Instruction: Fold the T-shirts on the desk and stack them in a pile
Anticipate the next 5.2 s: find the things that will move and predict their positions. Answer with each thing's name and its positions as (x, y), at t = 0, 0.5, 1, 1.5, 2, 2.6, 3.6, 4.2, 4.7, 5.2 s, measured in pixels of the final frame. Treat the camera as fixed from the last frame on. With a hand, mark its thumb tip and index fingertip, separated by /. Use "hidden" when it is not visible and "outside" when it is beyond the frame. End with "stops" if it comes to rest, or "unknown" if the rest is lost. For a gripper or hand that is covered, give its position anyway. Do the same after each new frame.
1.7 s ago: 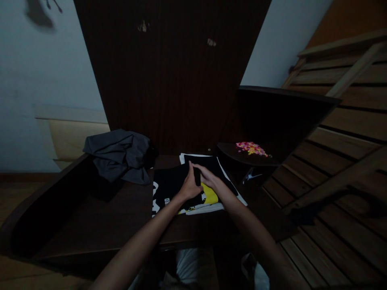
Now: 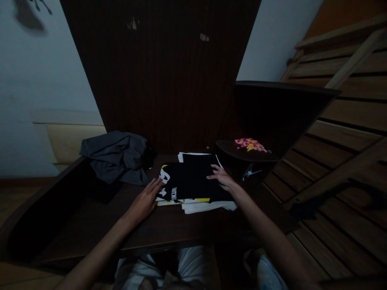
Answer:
left hand: (152, 199)/(165, 182) (162, 202)/(174, 190) (164, 205)/(177, 194) (166, 187)/(169, 183) (167, 184)/(165, 179) (171, 168)/(170, 159) (174, 163)/(168, 161) (175, 163)/(171, 162) (180, 165)/(180, 160) (181, 162)/(179, 159)
right hand: (207, 178)/(208, 166) (218, 180)/(215, 168) (219, 183)/(216, 170) (221, 187)/(221, 176) (226, 194)/(224, 186) (183, 176)/(181, 168) unknown

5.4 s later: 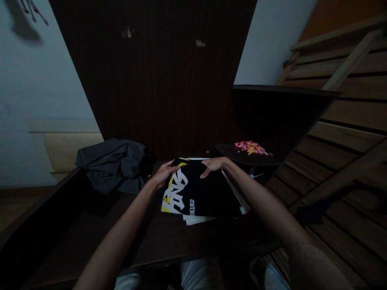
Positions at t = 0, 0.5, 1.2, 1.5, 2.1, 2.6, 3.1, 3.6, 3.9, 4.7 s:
black T-shirt with white and yellow print: (198, 190) (205, 175) (213, 186) (211, 186) (211, 186) (210, 188) (207, 187) (204, 189) (204, 188) (193, 204)
left hand: (182, 167)/(181, 163) (162, 160)/(183, 162) (196, 189)/(188, 172) (194, 196)/(190, 182) (213, 194)/(206, 179) (212, 194)/(206, 180) (207, 192)/(196, 177) (201, 183)/(189, 173) (190, 179)/(188, 170) (119, 169)/(110, 161)
right hand: (202, 181)/(198, 179) (213, 158)/(210, 155) (219, 181)/(216, 172) (224, 187)/(222, 173) (202, 169)/(203, 162) (192, 170)/(188, 166) (199, 166)/(199, 163) (199, 171)/(198, 165) (201, 183)/(201, 174) (200, 186)/(202, 175)

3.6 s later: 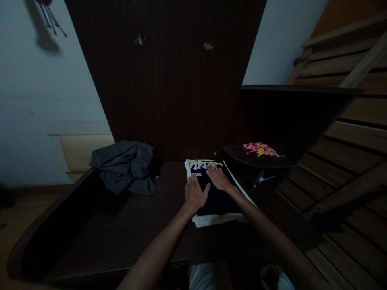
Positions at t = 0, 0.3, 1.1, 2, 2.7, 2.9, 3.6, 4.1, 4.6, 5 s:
black T-shirt with white and yellow print: (215, 191) (214, 190) (207, 205) stops
gray T-shirt with black lettering: (124, 167) (124, 167) (126, 164) (151, 172) (179, 174) (179, 173) (188, 168) (184, 172) (176, 171) (189, 167)
left hand: (209, 184)/(196, 174) (198, 181)/(196, 171) (129, 170)/(121, 162) (179, 199)/(181, 195) (163, 185)/(166, 174) (160, 182)/(165, 178) (164, 184)/(163, 167) (149, 171)/(152, 174) (129, 167)/(131, 168) (172, 190)/(169, 167)
right hand: (206, 173)/(205, 167) (209, 185)/(209, 176) (208, 187)/(210, 177) (174, 180)/(175, 174) (214, 161)/(215, 156) (188, 180)/(188, 176) (223, 151)/(218, 140) (211, 166)/(209, 155) (210, 165)/(201, 160) (209, 142)/(207, 136)

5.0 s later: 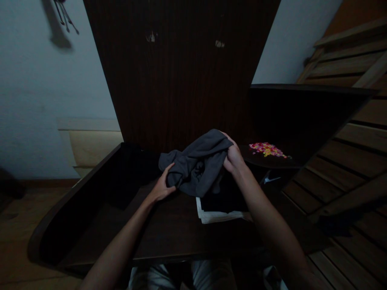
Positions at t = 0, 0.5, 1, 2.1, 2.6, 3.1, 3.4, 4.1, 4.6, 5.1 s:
gray T-shirt with black lettering: (197, 164) (197, 172) (199, 179) (208, 174) (199, 177) (191, 174) (193, 172) (190, 172) (182, 182) (183, 181)
left hand: (179, 187)/(175, 164) (164, 168)/(163, 164) (162, 171)/(167, 166) (177, 185)/(173, 173) (159, 171)/(160, 171) unknown
right hand: (218, 140)/(216, 134) (226, 151)/(226, 143) (185, 173)/(177, 156) (223, 149)/(221, 151) unknown

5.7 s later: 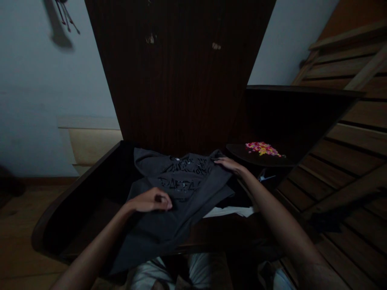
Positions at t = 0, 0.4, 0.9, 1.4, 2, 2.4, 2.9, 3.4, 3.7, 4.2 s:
gray T-shirt with black lettering: (177, 197) (178, 200) (179, 202) (192, 205) (192, 204) (191, 203) (192, 204) (188, 201) stops
left hand: (171, 208)/(171, 210) (162, 182)/(162, 174) (152, 167)/(150, 159) (153, 159)/(151, 151) (157, 164)/(157, 163) (120, 153)/(115, 145) (143, 168)/(146, 164) (115, 158)/(110, 153) (120, 158)/(118, 162) (101, 151)/(99, 151)
right hand: (214, 162)/(213, 163) (222, 178)/(222, 175) (228, 184)/(224, 181) (249, 208)/(236, 198) (216, 163)/(218, 159) (227, 163)/(229, 156) (226, 159)/(228, 163) (176, 160)/(174, 158) (162, 161)/(162, 156) (163, 147)/(161, 141)

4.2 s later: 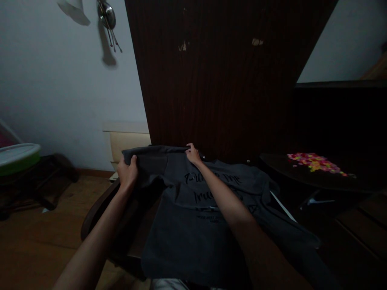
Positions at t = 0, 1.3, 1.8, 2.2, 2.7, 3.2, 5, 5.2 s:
gray T-shirt with black lettering: (212, 213) (215, 220) (215, 220) (217, 221) (218, 221) (218, 219) (215, 224) (214, 224)
left hand: (134, 156)/(132, 155) (179, 182)/(173, 180) (172, 188)/(167, 197) (175, 185)/(170, 189) (175, 190)/(174, 190) (169, 176)/(167, 178) (167, 195)/(162, 195) (165, 191)/(159, 194)
right hand: (187, 152)/(185, 146) (187, 160)/(189, 159) (214, 166)/(218, 169) (258, 195)/(268, 203) (265, 212)/(267, 203) (275, 190)/(271, 183) (277, 215)/(279, 218) (288, 225)/(292, 220)

